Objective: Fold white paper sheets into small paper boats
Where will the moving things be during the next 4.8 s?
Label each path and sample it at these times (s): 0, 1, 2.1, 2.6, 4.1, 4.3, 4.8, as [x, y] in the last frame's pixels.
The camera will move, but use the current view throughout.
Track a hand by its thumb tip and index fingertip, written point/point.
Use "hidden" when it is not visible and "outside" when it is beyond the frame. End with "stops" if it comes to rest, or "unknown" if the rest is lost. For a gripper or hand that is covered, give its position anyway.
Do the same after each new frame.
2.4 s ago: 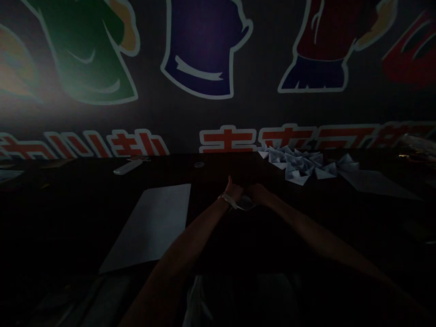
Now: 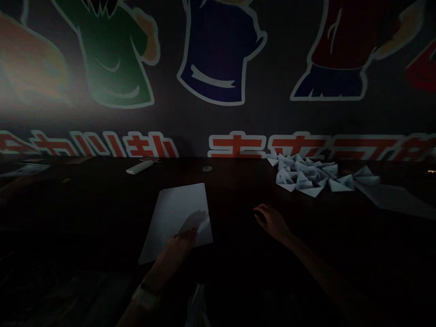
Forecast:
white paper sheet: hidden [181, 216] [254, 235] [255, 236] [256, 216] [254, 215] [252, 214]
left hand: [187, 238]/[199, 234] [195, 232]/[198, 226] [230, 214]/[235, 217] [244, 228]/[246, 229] [234, 211]/[229, 205] [229, 209]/[227, 204] [254, 213]/[246, 204]
right hand: [257, 215]/[253, 211] [315, 229]/[313, 207] [236, 312]/[230, 278] outside/[206, 302] [277, 211]/[280, 216] [274, 208]/[277, 212] [272, 208]/[276, 212]

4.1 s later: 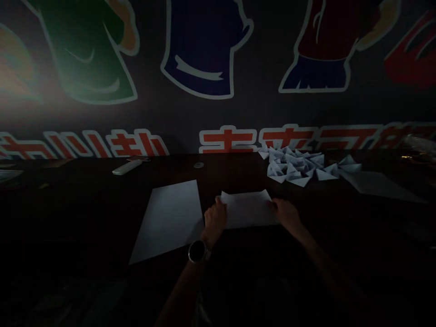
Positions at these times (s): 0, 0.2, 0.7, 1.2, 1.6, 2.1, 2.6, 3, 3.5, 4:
left hand: [226, 206]/[221, 200] [221, 204]/[219, 199] [246, 206]/[237, 198] stops
right hand: [268, 203]/[270, 207] [265, 200]/[268, 203] [263, 200]/[267, 204] [262, 199]/[266, 202] [262, 199]/[266, 202] [262, 199]/[267, 201] [262, 198]/[268, 200] [260, 201]/[260, 200] [253, 243]/[253, 219] [263, 236]/[262, 214]

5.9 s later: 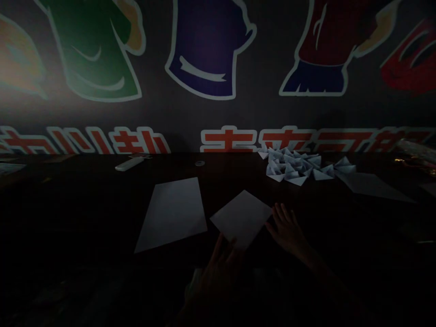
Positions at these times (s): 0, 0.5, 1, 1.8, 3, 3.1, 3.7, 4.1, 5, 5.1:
white paper sheet: [242, 218] [248, 237] [245, 217] [243, 221] [258, 219] [258, 219] [263, 222] [267, 228] [284, 240] [284, 236]
left hand: [247, 282]/[247, 254] [239, 256]/[246, 238] [229, 219]/[227, 219] [257, 231]/[253, 214] [252, 213]/[253, 216] [253, 213]/[252, 216] [255, 218]/[252, 214] [250, 208]/[251, 206] [259, 225]/[256, 224] [260, 220]/[255, 224]
right hand: [266, 224]/[272, 208] [275, 266]/[264, 254] [259, 209]/[260, 212] [257, 210]/[258, 212] [266, 193]/[264, 194] [265, 194]/[263, 193] [269, 196]/[267, 197] [281, 199]/[279, 200] [299, 208]/[299, 207] [302, 206]/[301, 205]

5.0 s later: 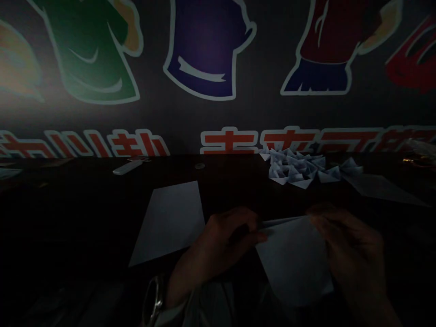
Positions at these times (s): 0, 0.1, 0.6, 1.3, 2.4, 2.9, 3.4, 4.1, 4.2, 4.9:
white paper sheet: [295, 257] [295, 253] [310, 270] [279, 255] [284, 231] [289, 241] [269, 269] [256, 214] [258, 212] [259, 227]
left hand: [266, 239]/[262, 238] [266, 234]/[261, 238] [265, 220]/[265, 225] [248, 211]/[249, 218] [229, 222]/[228, 228] [261, 236]/[265, 243] [242, 241]/[237, 264] [240, 219]/[226, 199] [258, 225]/[233, 197] [255, 214]/[258, 206]
right hand: [310, 218]/[309, 217] [313, 216]/[312, 215] [336, 222]/[334, 226] [300, 218]/[295, 210] [321, 210]/[321, 208] [310, 221]/[306, 219] [330, 202]/[315, 204] [276, 227]/[275, 234] [275, 229]/[277, 237] [264, 238]/[262, 232]

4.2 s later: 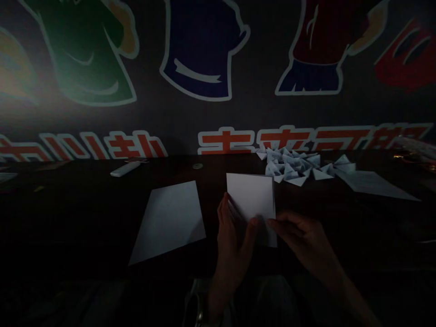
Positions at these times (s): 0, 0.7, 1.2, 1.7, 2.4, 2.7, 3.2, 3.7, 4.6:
white paper sheet: [253, 209] [254, 223] [255, 223] [257, 224] [253, 218] stops
left hand: [253, 221]/[228, 195] [250, 211]/[253, 203] [255, 221]/[259, 210] [233, 213]/[231, 201] [254, 218]/[252, 207] [249, 217]/[250, 208] [250, 217]/[248, 207] stops
right hand: [269, 224]/[271, 231] [258, 233]/[257, 228] [256, 234]/[257, 213] [273, 203]/[269, 201] [266, 211]/[258, 202] [265, 218]/[254, 208] [261, 222]/[251, 213] [261, 226]/[251, 215] [262, 226]/[251, 214]

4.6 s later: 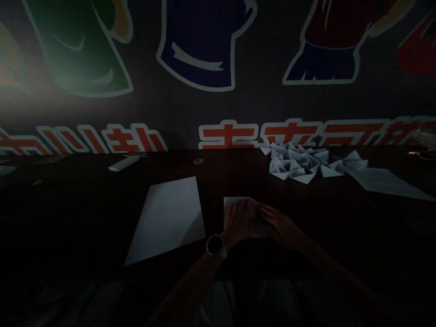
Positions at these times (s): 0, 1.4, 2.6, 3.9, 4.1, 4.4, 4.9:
white paper sheet: [253, 218] [254, 218] [262, 234] [261, 205] stops
left hand: [254, 218]/[251, 203] [256, 218]/[255, 205] [250, 257]/[250, 238] [258, 239]/[256, 218] [261, 226]/[261, 212] stops
right hand: [266, 225]/[254, 212] [275, 225]/[263, 210] [280, 277]/[267, 253] [265, 201]/[267, 206] stops

